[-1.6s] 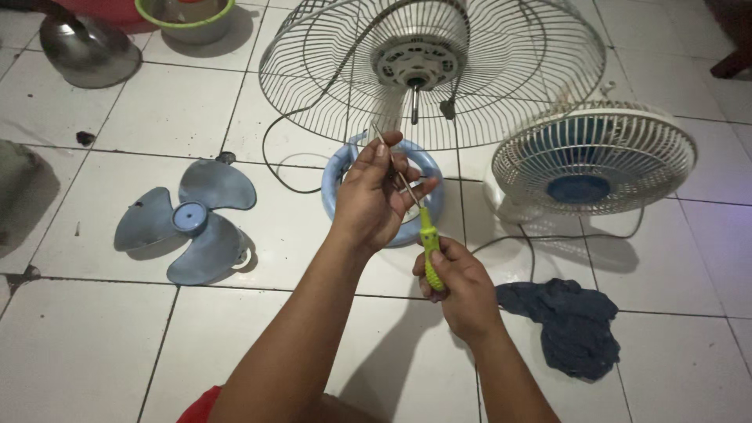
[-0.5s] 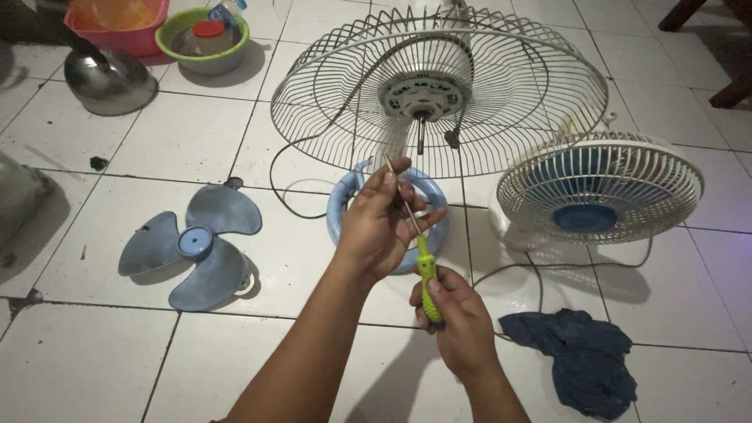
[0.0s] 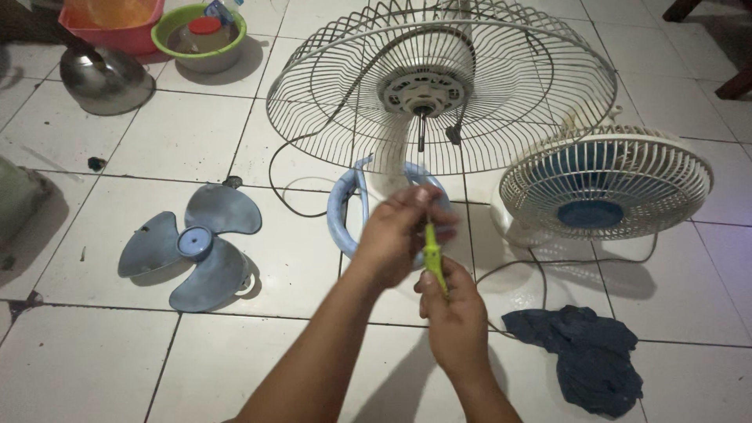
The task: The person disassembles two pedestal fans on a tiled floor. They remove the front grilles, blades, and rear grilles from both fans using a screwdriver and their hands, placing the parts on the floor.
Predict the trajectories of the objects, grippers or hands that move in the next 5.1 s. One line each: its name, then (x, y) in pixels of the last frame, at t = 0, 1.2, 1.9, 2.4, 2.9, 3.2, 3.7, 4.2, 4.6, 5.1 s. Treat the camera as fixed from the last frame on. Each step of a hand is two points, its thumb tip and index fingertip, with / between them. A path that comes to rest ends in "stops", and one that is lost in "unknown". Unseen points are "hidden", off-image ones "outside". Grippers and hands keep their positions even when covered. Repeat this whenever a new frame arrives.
green-handled screwdriver: (431, 249) (446, 233) (445, 308) (427, 312) stops
white plastic grille lock nut: (423, 106) (423, 106) (423, 106) (432, 109) (432, 104) (432, 107) (432, 106) (443, 105) (440, 103) (435, 103)
left hand: (421, 193)/(437, 197) (380, 167)/(384, 166) (384, 168)/(389, 169) (371, 180)/(356, 180) (328, 168)/(323, 154) (335, 171)/(324, 156) (333, 167)/(328, 156) (326, 163)/(336, 157) stops
right hand: (428, 277)/(426, 262) (441, 253)/(436, 244) (439, 320)/(447, 329) (465, 96)/(424, 114) (451, 93)/(434, 116) (450, 94)/(433, 113) (447, 94)/(431, 117) (431, 110)/(438, 118) (432, 105)/(445, 125) (420, 103)/(434, 106)

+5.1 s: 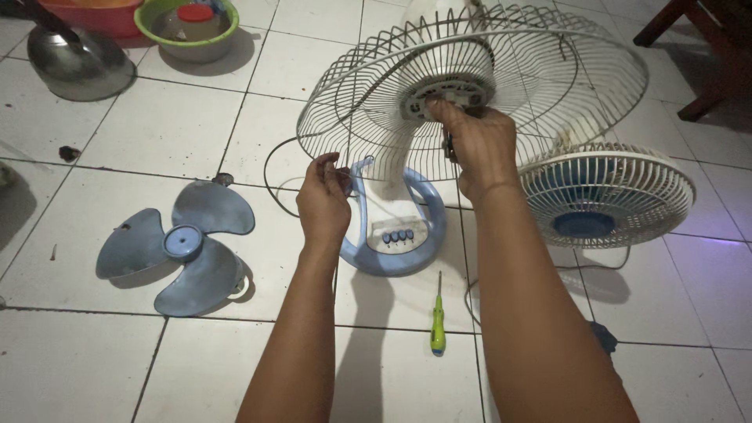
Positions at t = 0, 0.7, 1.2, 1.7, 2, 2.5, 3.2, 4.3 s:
white plastic grille lock nut: (450, 108) (444, 115) (449, 113) (449, 113) (449, 114) (441, 115) (439, 115) (438, 121)
right hand: (431, 108)/(443, 111) (416, 126)/(469, 117) (430, 119)/(477, 102) (474, 113)/(449, 128) (440, 116)/(452, 120) (417, 129)/(450, 103) (385, 174)/(393, 153) (454, 116)/(449, 127)

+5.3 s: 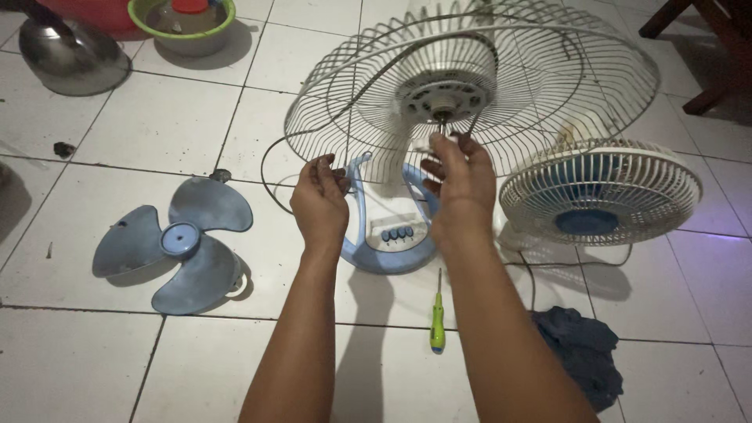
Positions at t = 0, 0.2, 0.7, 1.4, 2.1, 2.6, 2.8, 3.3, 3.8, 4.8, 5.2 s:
green-handled screwdriver: (437, 314) (437, 314) (437, 314) (437, 314) (437, 314) (437, 314) (437, 314) (437, 314) (437, 314) (525, 294) (503, 284)
large wire rear fan grille: (455, 92) (453, 94) (419, 168) (172, 327) (72, 397) (81, 402) (98, 384) stops
white plastic grille lock nut: (439, 143) (431, 162) (437, 251) (243, 345) (197, 360) (222, 355) (237, 351) stops
left hand: (323, 161)/(332, 159) (322, 165)/(330, 162) (304, 213)/(314, 212) outside outside outside outside (373, 314)/(347, 292) (552, 296)/(522, 261) (529, 255)/(510, 230) (528, 259)/(517, 251)
right hand: (439, 138)/(448, 137) (442, 157)/(445, 153) (441, 246)/(454, 221) (208, 385)/(244, 328) (172, 390)/(190, 347) (204, 383)/(219, 341) (223, 367)/(244, 329) (382, 301)/(388, 287) (465, 339)/(486, 328) (525, 301)/(528, 292) (516, 305)/(506, 275)

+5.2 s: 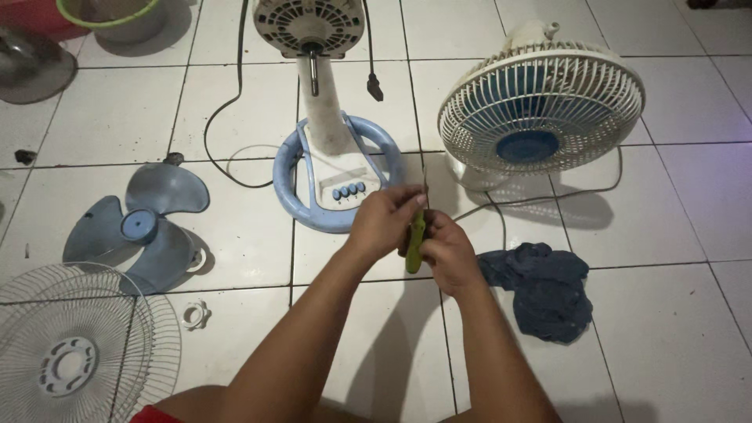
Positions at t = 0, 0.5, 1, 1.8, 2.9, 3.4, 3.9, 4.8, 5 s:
green-handled screwdriver: (418, 229) (503, 222) (630, 265) (665, 165) (473, 248) (498, 233) (505, 240) (491, 250) (486, 264)
dark blue cloth: (545, 288) (545, 288) (574, 271) (651, 307) stops
small white desk fan: (537, 115) (537, 115) (526, 120) (514, 127) (486, 197) stops
small white front grille with blue cap: (536, 125) (536, 125) (524, 130) (516, 136) (486, 212) stops
left hand: (419, 201)/(417, 194) (444, 196)/(436, 187) (482, 174)/(418, 130) (473, 166)/(434, 100) (466, 209)/(473, 196) (435, 210)/(442, 194) (459, 245)/(464, 227) (451, 254)/(452, 245) (443, 271)/(446, 262)
right hand: (422, 249)/(412, 220) (483, 227)/(484, 227) (622, 264)/(632, 273) (669, 163)/(671, 144) (491, 263)/(467, 242) (500, 258)/(511, 226) (510, 263)/(517, 233) (497, 273)/(496, 243) (497, 293)/(498, 262)

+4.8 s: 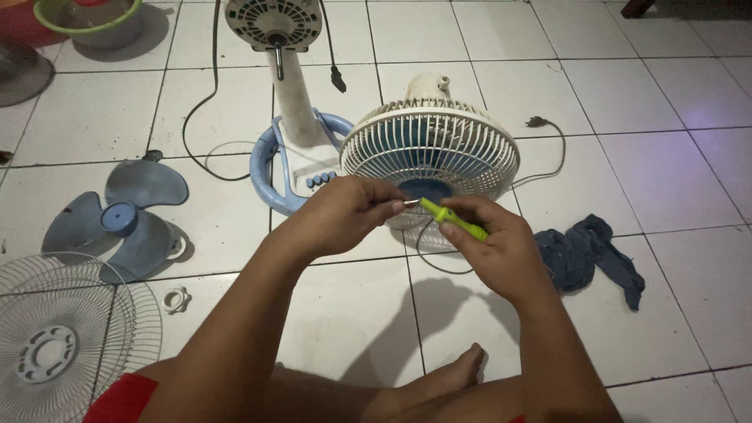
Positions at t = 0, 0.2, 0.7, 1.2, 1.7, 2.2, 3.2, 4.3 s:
green-handled screwdriver: (442, 214) (438, 227) (427, 256) (443, 233) (511, 187) (483, 190) (475, 185) (499, 136)
left hand: (401, 209)/(404, 205) (396, 226)/(401, 223) (388, 282)/(420, 227) (398, 221)/(393, 223) (443, 164)/(426, 116) (450, 169)/(439, 129) (431, 193)/(419, 114) (427, 199)/(420, 119)
right hand: (442, 227)/(442, 203) (441, 244)/(443, 218) (426, 271)/(424, 247) (445, 247)/(446, 223) (503, 199)/(513, 173) (476, 205)/(480, 164) (471, 201)/(473, 163) (518, 150)/(516, 125)

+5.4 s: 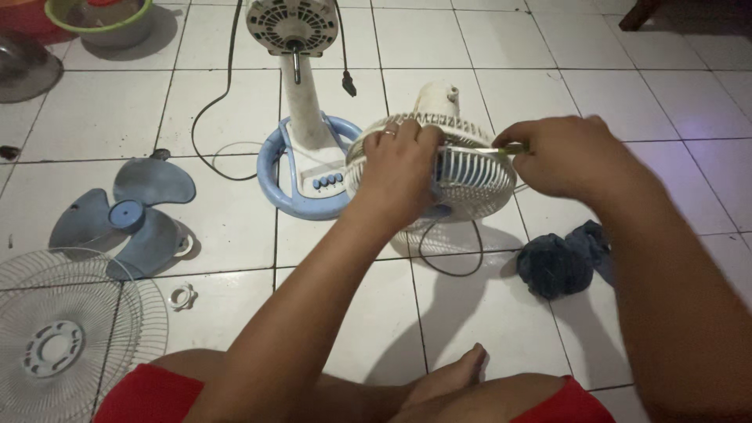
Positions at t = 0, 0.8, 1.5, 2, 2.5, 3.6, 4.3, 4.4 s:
green-handled screwdriver: (503, 150) (523, 202) (514, 221) (511, 198) (515, 198) (505, 231) (463, 235) (460, 236)
small white front grille with blue cap: (434, 183) (419, 207) (435, 205) (424, 211) (419, 209) (423, 206) (397, 248) (365, 258)
left hand: (435, 195)/(436, 141) (453, 166)/(424, 178) (463, 228)/(426, 195) (457, 229)/(413, 202) (439, 223)/(394, 201) (444, 193)/(406, 188) (386, 292)/(371, 263) (359, 304)/(352, 278)
right hand: (509, 164)/(505, 148) (503, 205)/(505, 193) (516, 190)/(505, 200) (498, 200)/(508, 187) (496, 200)/(503, 197) (502, 235)/(501, 234) (462, 238)/(460, 241) (457, 241)/(461, 241)

